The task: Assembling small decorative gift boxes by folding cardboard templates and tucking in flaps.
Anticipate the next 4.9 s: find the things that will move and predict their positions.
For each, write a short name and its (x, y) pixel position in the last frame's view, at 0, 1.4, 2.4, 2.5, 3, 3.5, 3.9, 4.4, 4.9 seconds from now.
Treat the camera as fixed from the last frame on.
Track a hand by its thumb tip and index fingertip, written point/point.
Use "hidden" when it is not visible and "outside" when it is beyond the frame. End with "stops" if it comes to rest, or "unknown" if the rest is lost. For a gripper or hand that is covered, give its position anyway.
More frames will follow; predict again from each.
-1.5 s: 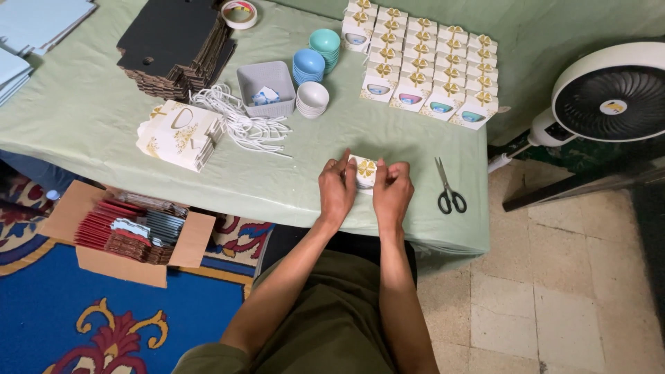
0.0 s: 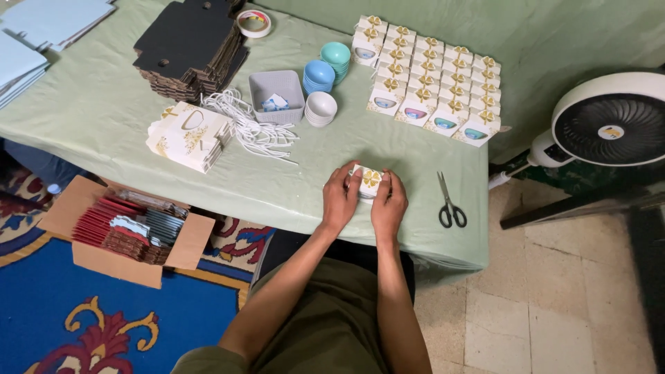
white gift box with gold bow: (368, 182) (386, 49) (368, 44) (366, 50) (364, 64) stops
stack of teal bowls: (336, 58) (342, 57) (332, 57) (329, 57) (328, 53) (318, 52) stops
left hand: (359, 171)/(358, 164) (349, 80)/(339, 38) (334, 76)/(326, 52) (332, 76)/(323, 51) (346, 62)/(325, 40) (325, 56)/(322, 50) (248, 124)/(249, 121) (182, 153)/(168, 156) (197, 157)/(166, 159)
right hand: (386, 176)/(384, 169) (388, 60)/(402, 35) (370, 51)/(376, 27) (369, 57)/(375, 30) (370, 70)/(374, 45) (368, 65)/(380, 33) (306, 76)/(306, 65) (215, 124)/(214, 112) (217, 139)/(218, 115)

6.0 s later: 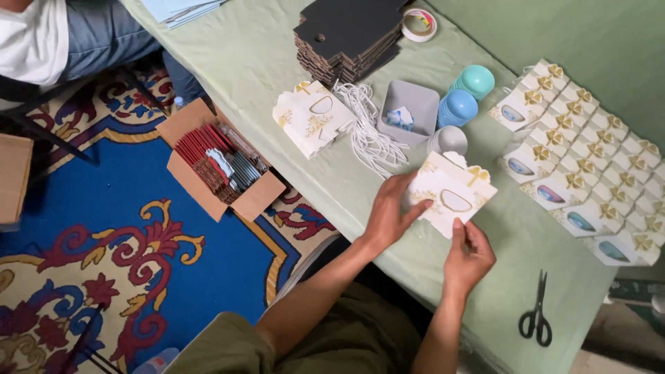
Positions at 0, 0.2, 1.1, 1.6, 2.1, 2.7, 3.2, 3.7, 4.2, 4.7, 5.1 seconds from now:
white and gold foldable gift box: (450, 193) (463, 212) (476, 231) (477, 231) (472, 235) (471, 244) (470, 247) (474, 242) (473, 245) (474, 243) (471, 240)
left hand: (430, 204)/(416, 173) (441, 220)/(430, 192) (463, 244)/(455, 206) (461, 245)/(466, 214) (461, 238)/(467, 250) (470, 238)/(448, 257) (470, 246)/(458, 253) (461, 239)/(460, 209) (462, 275)/(470, 220) (462, 244)/(471, 226) (453, 237)/(444, 247)
right hand: (457, 222)/(463, 220) (468, 241)/(475, 239) (471, 251)/(491, 254) (466, 250)/(484, 247) (483, 256)/(491, 256) (477, 257)/(473, 261) (475, 253)/(473, 259) (489, 259)/(513, 257) (497, 259)/(500, 249) (484, 263)/(493, 254) (464, 267)/(498, 258)

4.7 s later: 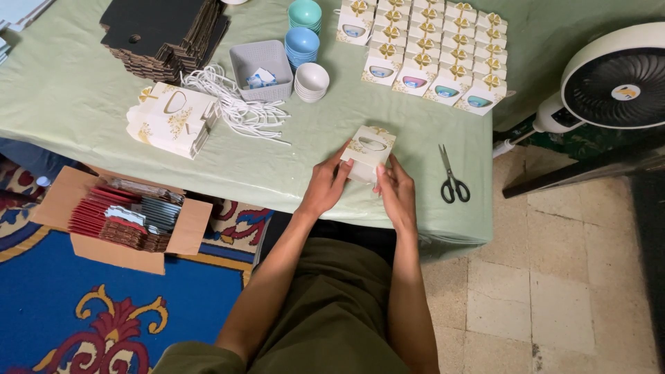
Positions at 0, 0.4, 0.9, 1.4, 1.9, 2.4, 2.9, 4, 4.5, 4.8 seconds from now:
left hand: (351, 156)/(354, 138) (345, 157)/(346, 170) (362, 163)/(350, 170) (363, 165)/(351, 181) (366, 154)/(349, 175) (372, 162)/(360, 157) (380, 173)/(364, 136) (371, 192)/(359, 146) (367, 190)/(363, 149) (366, 190)/(364, 149)
right hand: (380, 163)/(388, 153) (367, 175)/(392, 154) (389, 164)/(399, 156) (397, 152)/(394, 157) (400, 143)/(391, 159) (393, 139)/(386, 153) (388, 149)/(398, 142) (374, 144)/(376, 135) stops

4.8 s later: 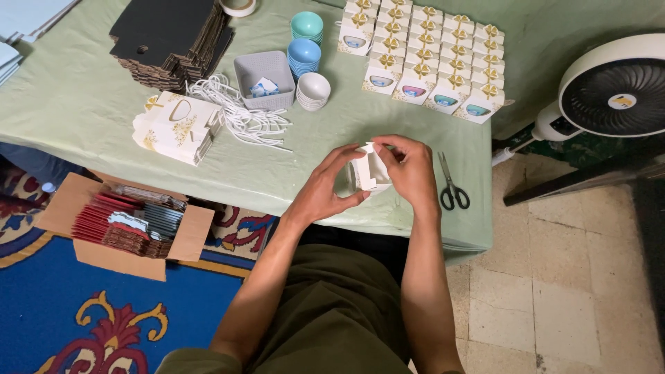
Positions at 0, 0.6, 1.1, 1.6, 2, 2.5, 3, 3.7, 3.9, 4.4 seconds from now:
left hand: (366, 195)/(364, 155) (365, 196)/(365, 157) (366, 193)/(364, 154) (369, 192)/(365, 157) (371, 182)/(367, 155) (371, 180)/(370, 159) (370, 178)/(370, 158) (371, 178)/(373, 159) (371, 177)/(376, 161) (373, 180)/(376, 166)
right hand: (380, 149)/(373, 142) (381, 145)/(376, 137) (389, 189)/(385, 176) (385, 192)/(382, 187) (386, 191)/(381, 183) (389, 186)/(385, 175) (387, 182)/(386, 170) stops

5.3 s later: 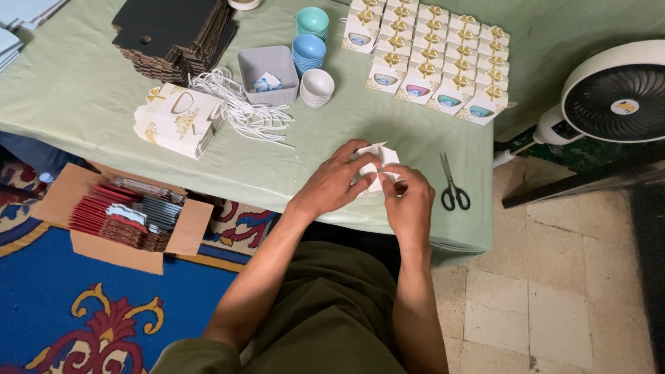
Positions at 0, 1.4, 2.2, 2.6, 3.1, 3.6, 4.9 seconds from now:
left hand: (373, 175)/(378, 169) (372, 167)/(373, 166) (373, 167)/(374, 160) (372, 166)/(363, 153) (373, 168)/(364, 155) (370, 161)/(361, 155) (368, 158)/(360, 153)
right hand: (384, 176)/(385, 169) (379, 178)/(380, 167) (374, 180)/(380, 174) (373, 180)/(380, 172) (381, 150)/(391, 137) (389, 155)/(376, 148) (387, 158)/(376, 155)

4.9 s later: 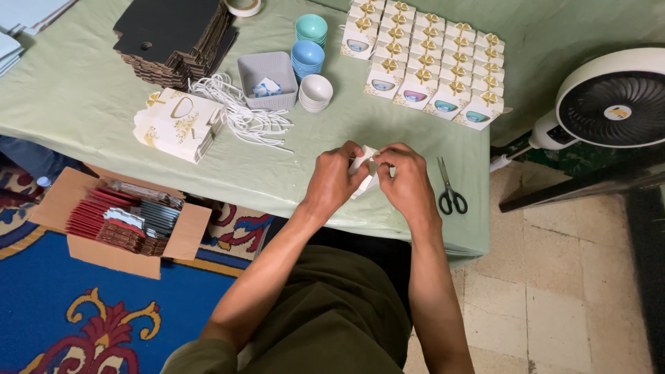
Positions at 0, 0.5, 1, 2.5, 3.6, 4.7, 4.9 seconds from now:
white and gold foldable gift box: (365, 169) (365, 170) (367, 169) (371, 170) (379, 173) stops
left hand: (366, 163)/(358, 158) (367, 164)/(361, 157) (368, 164)/(362, 156) (366, 154)/(360, 150) (389, 183)/(380, 153) (383, 198)/(384, 154) (381, 198)/(381, 154)
right hand: (385, 162)/(373, 160) (380, 164)/(370, 156) (386, 161)/(375, 152) (393, 152)/(397, 136) (398, 151)/(407, 149) (398, 150)/(405, 146) (395, 147)/(398, 142)

